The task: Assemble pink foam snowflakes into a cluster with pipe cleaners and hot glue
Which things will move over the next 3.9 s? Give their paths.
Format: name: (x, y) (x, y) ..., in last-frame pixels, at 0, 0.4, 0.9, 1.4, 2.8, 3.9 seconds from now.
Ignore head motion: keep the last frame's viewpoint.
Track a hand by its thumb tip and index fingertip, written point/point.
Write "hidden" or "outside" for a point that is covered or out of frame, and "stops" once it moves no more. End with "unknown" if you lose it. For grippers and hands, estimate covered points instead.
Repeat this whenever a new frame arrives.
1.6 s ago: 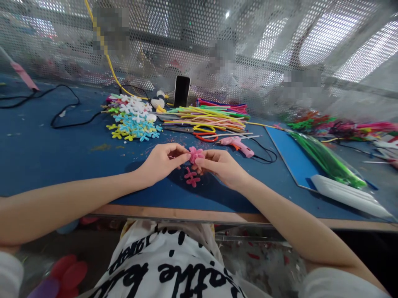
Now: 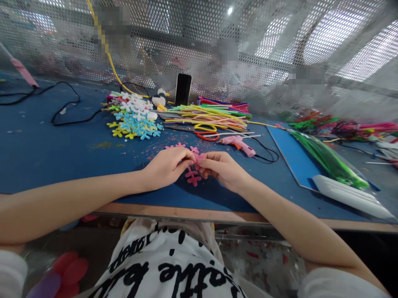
pink six-petal snowflake: (198, 158) (197, 153) (194, 157) (195, 156) (195, 158) (212, 174)
left hand: (192, 161)/(193, 163) (196, 159)/(192, 160) (194, 163)/(190, 172) (195, 161)/(192, 165) (192, 156)/(190, 158) (188, 173)/(187, 175)
right hand: (196, 162)/(199, 168) (197, 157)/(196, 158) (194, 160)/(195, 164) (196, 161)/(198, 166) (201, 160)/(204, 164) (209, 146)/(216, 156)

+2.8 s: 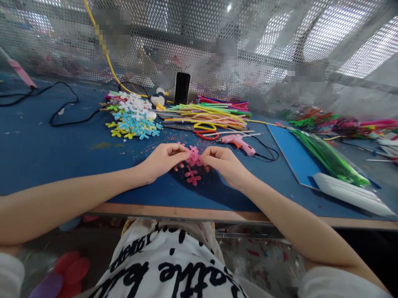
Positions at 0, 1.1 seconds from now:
pink six-petal snowflake: (194, 157) (212, 173)
left hand: (192, 155)/(190, 157) (188, 173)/(187, 174)
right hand: (200, 160)/(204, 163) (209, 145)/(216, 155)

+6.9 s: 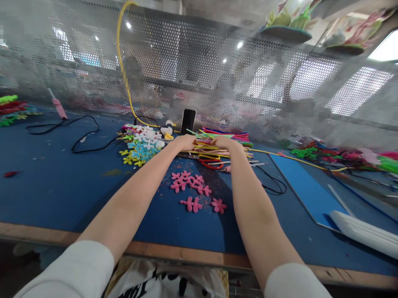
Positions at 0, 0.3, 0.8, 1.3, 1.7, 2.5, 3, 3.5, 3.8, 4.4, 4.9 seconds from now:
long pink pipe cleaner: hidden hidden hidden (190, 121) (211, 115) (224, 147) (211, 166) (225, 181) (203, 165) (187, 165) (161, 214)
left hand: (194, 147)/(197, 145) (193, 139)/(195, 138) (199, 140)/(196, 143) (169, 111)/(168, 116) (185, 106)/(189, 109) (191, 150)/(192, 150) (187, 156)/(193, 161) (191, 177)/(194, 173) (175, 162)/(178, 158) (185, 159)/(195, 167) (198, 178)/(198, 178)
right hand: (210, 145)/(209, 144) (216, 144)/(208, 143) (210, 146)/(201, 143) (213, 147)/(211, 148) (232, 98)/(226, 93) (235, 142)/(233, 153) (212, 166)/(205, 170) (211, 170)/(207, 177) (209, 171)/(204, 176) (212, 177)/(206, 172) (201, 182)/(196, 180)

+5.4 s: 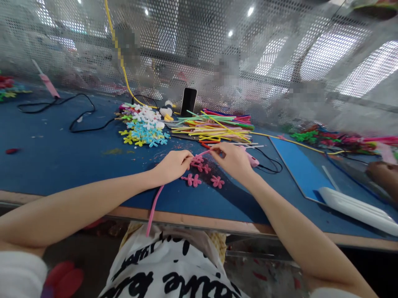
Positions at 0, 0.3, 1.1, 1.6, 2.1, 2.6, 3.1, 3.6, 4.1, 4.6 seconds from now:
pink six-petal snowflake: (217, 181) (217, 181) (217, 181) (217, 181) (217, 181) (217, 181) (217, 180) (210, 175) (198, 176) (198, 176)
pink six-petal snowflake: (193, 180) (193, 180) (193, 180) (193, 180) (193, 180) (195, 175) (183, 153) (187, 155) (193, 158) (199, 161)
long pink pipe cleaner: (163, 186) (163, 183) (164, 178) (165, 178) (164, 176) (149, 189) (155, 180) (155, 182) (150, 187) (147, 194)
pink hot glue gun with orange trigger: (251, 159) (241, 150) (250, 148) (247, 150) stops
left hand: (192, 157)/(191, 166) (187, 155)/(189, 159) (189, 146)/(191, 150) (188, 144)/(190, 148) (176, 142)/(184, 135) (196, 182)/(194, 175) (186, 154)/(183, 155) (183, 148)/(189, 137) (189, 156)/(193, 154) (195, 161)/(195, 164)
right hand: (212, 151)/(211, 152) (238, 151)/(250, 149) (228, 148)/(222, 150) (220, 154)/(211, 152) (216, 152)/(208, 151) (205, 173)/(203, 170) (214, 184)/(210, 172) (206, 185)/(206, 182) (205, 157)/(201, 152) (203, 161)/(200, 163)

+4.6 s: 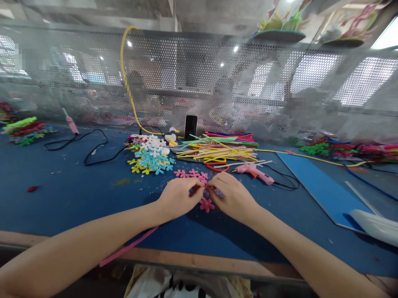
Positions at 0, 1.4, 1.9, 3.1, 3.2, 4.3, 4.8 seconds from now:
pink six-petal snowflake: (205, 189) (202, 181) stops
long pink pipe cleaner: (153, 229) (164, 217) (162, 218) (163, 213) (164, 212) (167, 216) (162, 217)
left hand: (201, 189)/(201, 192) (199, 179)/(197, 180) (199, 180)/(197, 183) (194, 177)/(195, 176) (195, 179)/(196, 178) (202, 189)/(202, 184) (203, 190)/(202, 191)
right hand: (209, 189)/(206, 190) (208, 184)/(206, 185) (204, 190)/(204, 190) (206, 183)/(208, 189) (206, 182)/(208, 188) (201, 187)/(204, 186) (202, 183)/(201, 181)

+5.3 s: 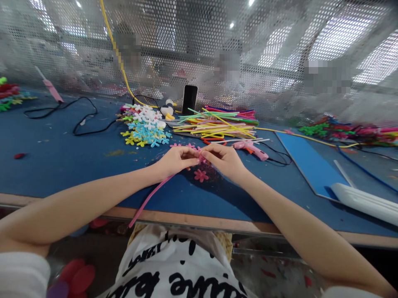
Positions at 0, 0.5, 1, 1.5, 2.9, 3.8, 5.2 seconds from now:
long pink pipe cleaner: (159, 187) (160, 186) (163, 183) (159, 186) (181, 208) (175, 205) (226, 186)
left hand: (202, 162)/(201, 158) (206, 166)/(200, 155) (202, 158)/(199, 153) (203, 161)/(198, 159) (199, 161)/(200, 151) (202, 161)/(196, 148) (199, 153)/(198, 151)
right hand: (202, 153)/(199, 155) (202, 155)/(198, 155) (203, 154)/(199, 145) (200, 163)/(199, 154) (198, 157)/(198, 156) (206, 161)/(200, 160) (199, 155)/(196, 153)

